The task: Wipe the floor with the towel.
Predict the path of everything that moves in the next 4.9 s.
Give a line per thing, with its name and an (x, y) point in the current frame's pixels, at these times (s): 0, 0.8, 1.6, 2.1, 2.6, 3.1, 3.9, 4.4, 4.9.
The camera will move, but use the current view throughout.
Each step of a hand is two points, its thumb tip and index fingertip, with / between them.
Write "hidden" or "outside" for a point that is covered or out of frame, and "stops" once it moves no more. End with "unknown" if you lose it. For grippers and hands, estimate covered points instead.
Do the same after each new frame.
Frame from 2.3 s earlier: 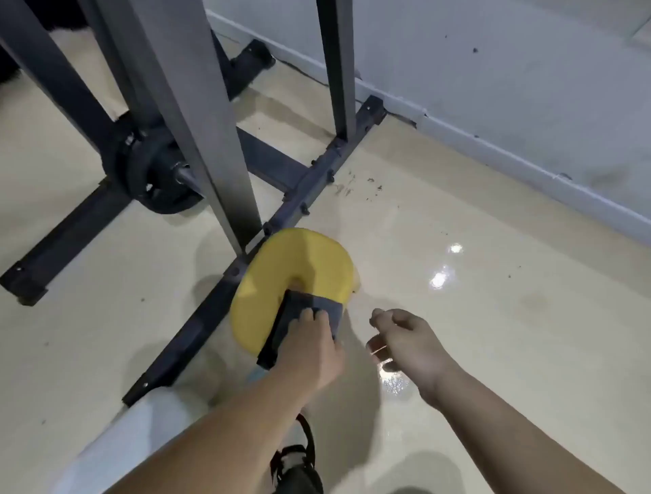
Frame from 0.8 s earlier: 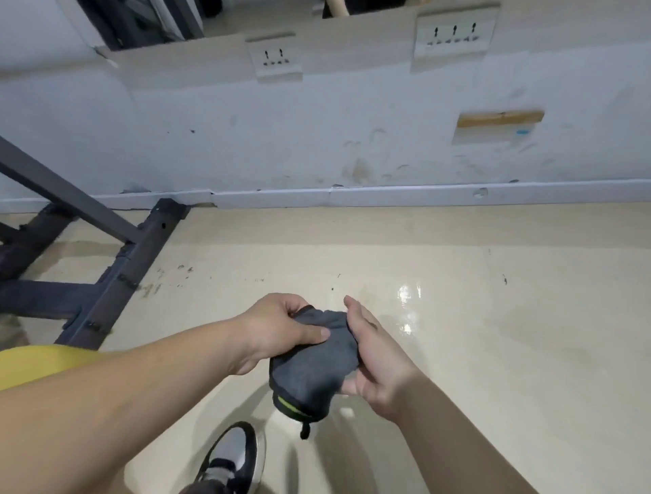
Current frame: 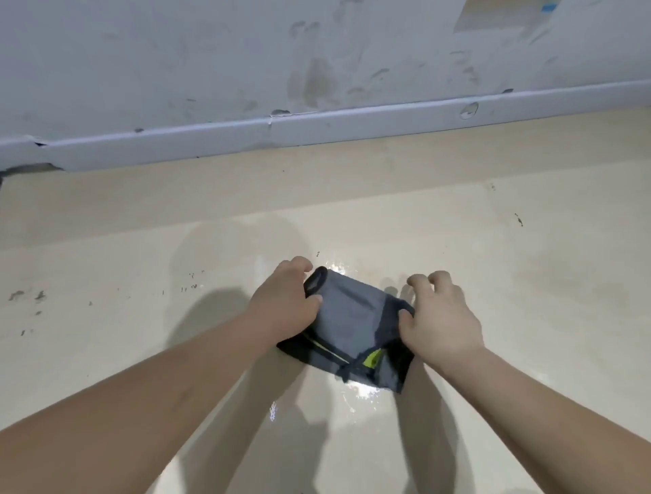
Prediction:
gray towel with green underside: (351, 328) (326, 264) (286, 207) (289, 336) (281, 246) (279, 255) (448, 259) (436, 211) (498, 224)
left hand: (321, 296)/(314, 274) (230, 312)/(187, 250) (209, 335)/(187, 249) (212, 337)/(186, 248) (213, 336)/(188, 248) (211, 334)/(188, 247) (374, 281)/(365, 265) (419, 268)/(404, 252) (433, 277)/(414, 255)
right hand: (404, 308)/(410, 283) (285, 276)/(302, 246) (255, 222)/(269, 197) (257, 385)/(271, 340) (248, 269)/(252, 238) (252, 287)/(255, 256) (424, 287)/(415, 252) (412, 235)/(402, 206) (464, 233)/(467, 208)

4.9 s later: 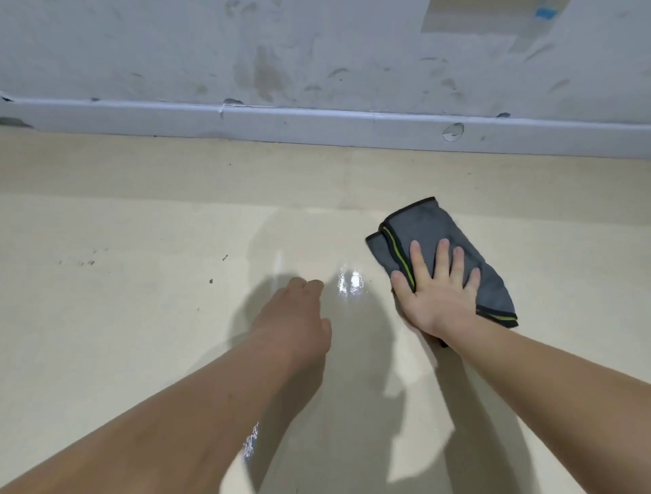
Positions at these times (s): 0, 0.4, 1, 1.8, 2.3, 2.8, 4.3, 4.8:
gray towel with green underside: (442, 270) (449, 359) (531, 243) outside (602, 287) (561, 310) (538, 310) (607, 253)
left hand: (326, 314)/(320, 283) (399, 304)/(410, 295) (417, 299)/(417, 279) (500, 349)/(501, 333) (494, 334)/(481, 282) (549, 285)/(541, 271) (448, 281)/(464, 225) (517, 299)/(506, 270)
right hand: (397, 272)/(415, 243) (414, 395)/(406, 344) (489, 240)/(509, 223) (604, 384)/(637, 364) (549, 272)/(574, 256) (517, 336)/(519, 289) (506, 342)/(492, 296) (575, 271)/(566, 234)

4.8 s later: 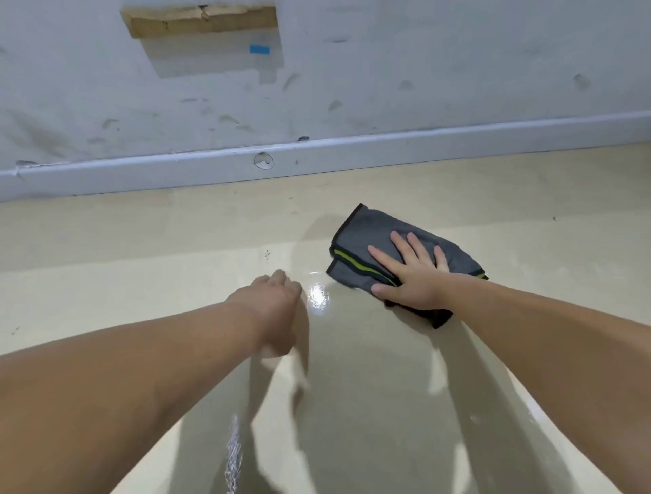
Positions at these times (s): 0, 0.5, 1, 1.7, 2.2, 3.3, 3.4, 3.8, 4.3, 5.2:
gray towel with green underside: (402, 263) (573, 331) (499, 394) (620, 411) (618, 300) outside outside outside (617, 208) outside
left hand: (289, 332)/(291, 299) (474, 358)/(467, 331) (426, 334)/(438, 318) (523, 370)/(525, 359) (528, 351)/(508, 266) (606, 356)/(581, 286) (592, 343)/(560, 261) (598, 338)/(563, 252) (577, 329)/(558, 244) (561, 364)/(570, 311)
right hand: (373, 286)/(369, 247) (527, 327)/(534, 295) (459, 427)/(443, 374) (555, 411)/(572, 369) (566, 295)/(576, 267) outside outside outside (575, 204)/(581, 185) (593, 358)/(608, 326)

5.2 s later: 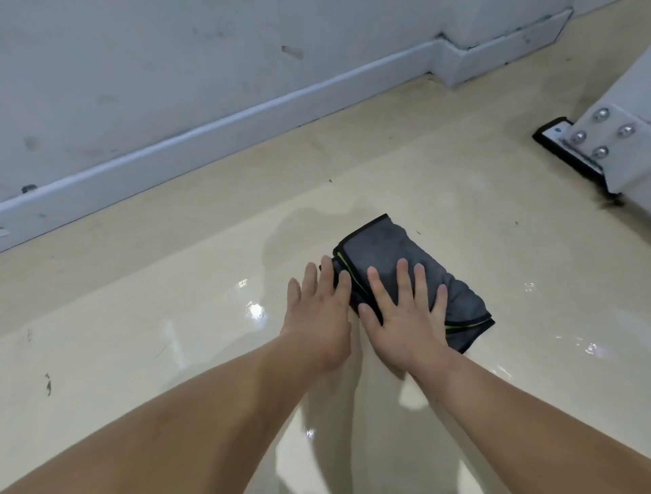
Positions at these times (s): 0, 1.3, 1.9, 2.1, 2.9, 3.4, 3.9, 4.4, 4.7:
gray towel with green underside: (407, 287) (448, 447) (555, 349) outside outside (482, 398) (407, 486) outside outside
left hand: (344, 319)/(340, 267) (359, 479)/(404, 414) (498, 420)/(488, 365) (536, 427)/(529, 374) (535, 437)/(539, 381) outside/(402, 484) outside outside outside
right hand: (365, 302)/(374, 266) (409, 467)/(429, 405) (518, 361)/(521, 316) (623, 386)/(635, 349) outside (437, 415)/(446, 368) outside/(370, 446) outside outside/(410, 484)

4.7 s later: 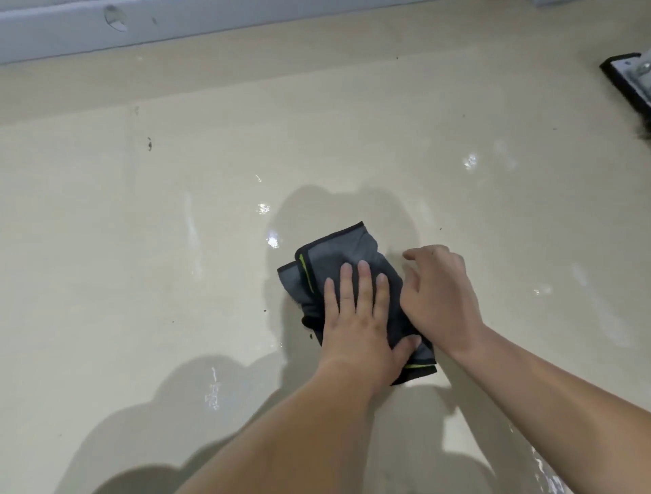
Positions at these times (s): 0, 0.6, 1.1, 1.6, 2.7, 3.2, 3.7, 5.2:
gray towel with green underside: (354, 304) (175, 309) (228, 332) (104, 341) outside outside outside outside
left hand: (415, 332)/(379, 273) (223, 301)/(186, 261) (247, 368)/(266, 312) (124, 368)/(135, 309) outside/(16, 452) (5, 461)/outside outside outside
right hand: (415, 270)/(406, 255) (287, 269)/(282, 264) (268, 312)/(283, 307) (145, 328)/(134, 320) (64, 381)/(58, 356) outside/(18, 393) outside outside

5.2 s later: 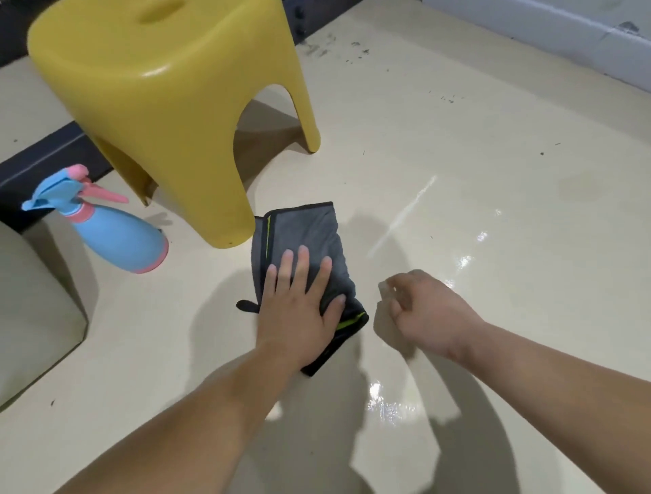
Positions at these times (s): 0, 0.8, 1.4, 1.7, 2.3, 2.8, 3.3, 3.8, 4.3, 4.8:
gray towel with green underside: (305, 283) (548, 435) outside outside outside outside outside hidden outside hidden
left hand: (337, 294)/(323, 258) outside/(589, 432) outside outside outside outside outside unknown
right hand: (392, 297)/(389, 294) outside outside outside outside outside outside unknown

